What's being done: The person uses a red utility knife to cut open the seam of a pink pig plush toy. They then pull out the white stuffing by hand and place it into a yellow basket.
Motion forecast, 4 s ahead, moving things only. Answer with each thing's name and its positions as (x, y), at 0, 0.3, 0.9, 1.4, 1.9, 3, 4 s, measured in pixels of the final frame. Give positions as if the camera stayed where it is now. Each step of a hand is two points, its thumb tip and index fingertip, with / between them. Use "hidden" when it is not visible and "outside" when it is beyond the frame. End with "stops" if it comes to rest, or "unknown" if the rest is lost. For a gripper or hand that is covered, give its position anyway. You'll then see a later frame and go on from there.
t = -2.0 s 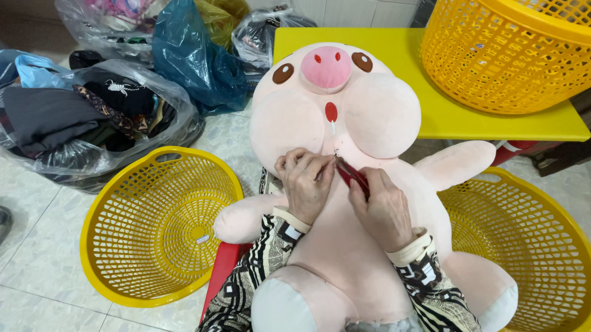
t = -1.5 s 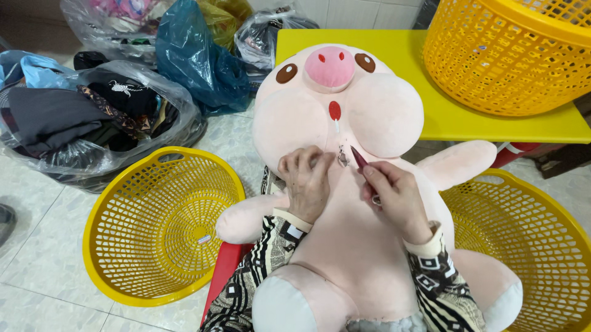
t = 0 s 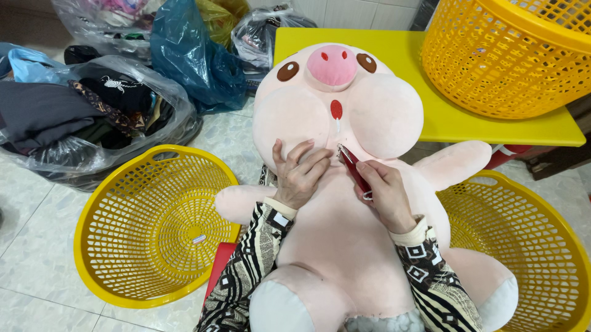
left hand: (327, 163)/(327, 160) (330, 163)/(330, 162) (341, 150)/(344, 141) (335, 153)/(335, 147) (336, 152)/(335, 148) (337, 154)/(337, 150) (337, 159)/(340, 151)

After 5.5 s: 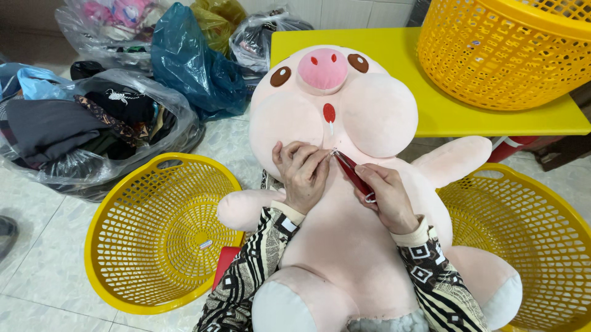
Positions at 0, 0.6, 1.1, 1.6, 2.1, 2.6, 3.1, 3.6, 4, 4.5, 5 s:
red thread snips: (354, 174) (353, 176) (353, 175) (364, 169) (369, 158) (364, 156) (370, 155) (372, 152) (370, 154) (364, 174) (356, 166)
left hand: (328, 158)/(327, 153) (329, 159)/(331, 151) (330, 160)/(331, 153) (328, 160)/(329, 154) (329, 159)/(329, 153) (331, 159)/(331, 153) (340, 157)/(340, 153) (327, 148)/(322, 136) (338, 154)/(335, 151) (327, 164)/(325, 160) (327, 161)/(322, 157)
right hand: (362, 169)/(347, 177) (357, 170)/(348, 177) (357, 170)/(348, 174) (371, 166)/(362, 169) (350, 159)/(358, 157) (349, 153)/(353, 157) (353, 153)/(354, 155) (354, 152)/(355, 152) (354, 153)/(356, 155) (352, 175)/(347, 166) (352, 168)/(340, 167)

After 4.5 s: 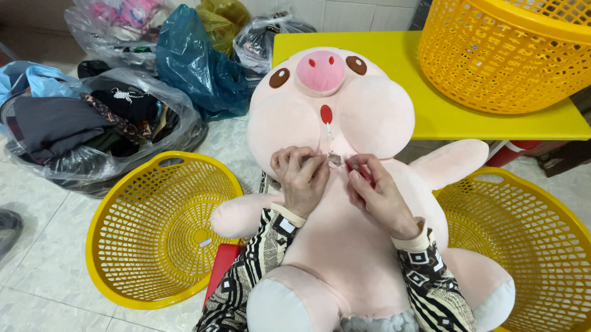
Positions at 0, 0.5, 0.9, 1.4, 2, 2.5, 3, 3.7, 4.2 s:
red thread snips: (364, 175) (355, 167) (352, 176) (353, 175) (352, 174) (353, 173) (353, 173) (368, 151) (366, 152)
right hand: (352, 175)/(347, 167) (352, 168)/(340, 167) (350, 170)/(340, 176) (352, 170)/(341, 176) (351, 167)/(340, 174) (349, 165)/(339, 173) (352, 167)/(341, 174) (343, 157)/(354, 145) (349, 152)/(358, 150)

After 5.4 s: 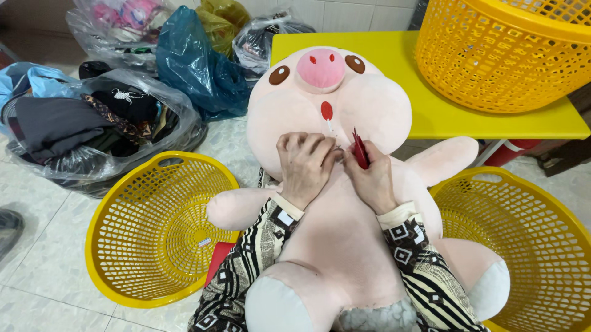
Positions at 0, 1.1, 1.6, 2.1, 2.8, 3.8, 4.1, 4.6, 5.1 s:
red thread snips: (361, 153) (359, 149) (359, 142) (350, 146) (352, 170) (353, 169) (353, 168) (353, 167) (354, 147)
right hand: (346, 152)/(349, 153) (345, 146)/(348, 142) (349, 143)/(354, 135) (342, 147)/(349, 137) (358, 162)/(339, 172) (358, 160)/(343, 170) (358, 159)/(343, 169) (355, 159)/(343, 168) (340, 150)/(349, 144)

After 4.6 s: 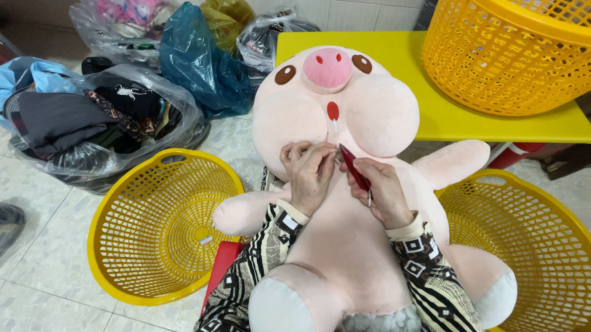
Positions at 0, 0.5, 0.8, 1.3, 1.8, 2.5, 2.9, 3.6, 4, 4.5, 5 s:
red thread snips: (356, 170) (359, 150) (353, 148) (358, 152) (361, 156) (364, 191) (361, 202) (369, 202) stops
left hand: (335, 155)/(334, 151) (334, 155)/(334, 151) (334, 156)/(333, 151) (335, 159)/(334, 151) (343, 161)/(342, 152) (321, 158)/(326, 146) (337, 163)/(328, 146) (339, 166)/(329, 130) stops
right hand: (360, 161)/(347, 170) (344, 152)/(354, 146) (345, 151)/(354, 144) (351, 156)/(356, 154) (350, 158)/(353, 158) (350, 208)/(357, 177) (357, 223)/(357, 188) (340, 151)/(336, 143) (342, 148)/(343, 141) (341, 153)/(339, 142) (343, 151)/(346, 142)

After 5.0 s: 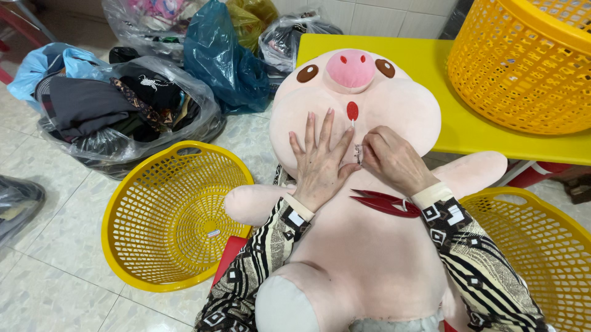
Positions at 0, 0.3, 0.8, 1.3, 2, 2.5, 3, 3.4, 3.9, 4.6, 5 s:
left hand: (361, 169)/(352, 130) (360, 170)/(351, 130) (352, 154)/(350, 153) (358, 153)/(356, 145) (354, 163)/(352, 128) (350, 164)/(352, 127) (349, 166)/(350, 128) (356, 155)/(355, 149) (343, 158)/(341, 154) (352, 150)/(350, 147) (358, 154)/(351, 152)
right hand: (364, 152)/(368, 143) (368, 148)/(373, 147) (362, 158)/(364, 147) (364, 157)/(365, 147) (360, 151)/(360, 142) (370, 147)/(372, 141) (362, 157)/(369, 152) (367, 154)/(370, 150) (374, 150)/(377, 148) (376, 149)/(380, 145) (372, 152)/(376, 148)

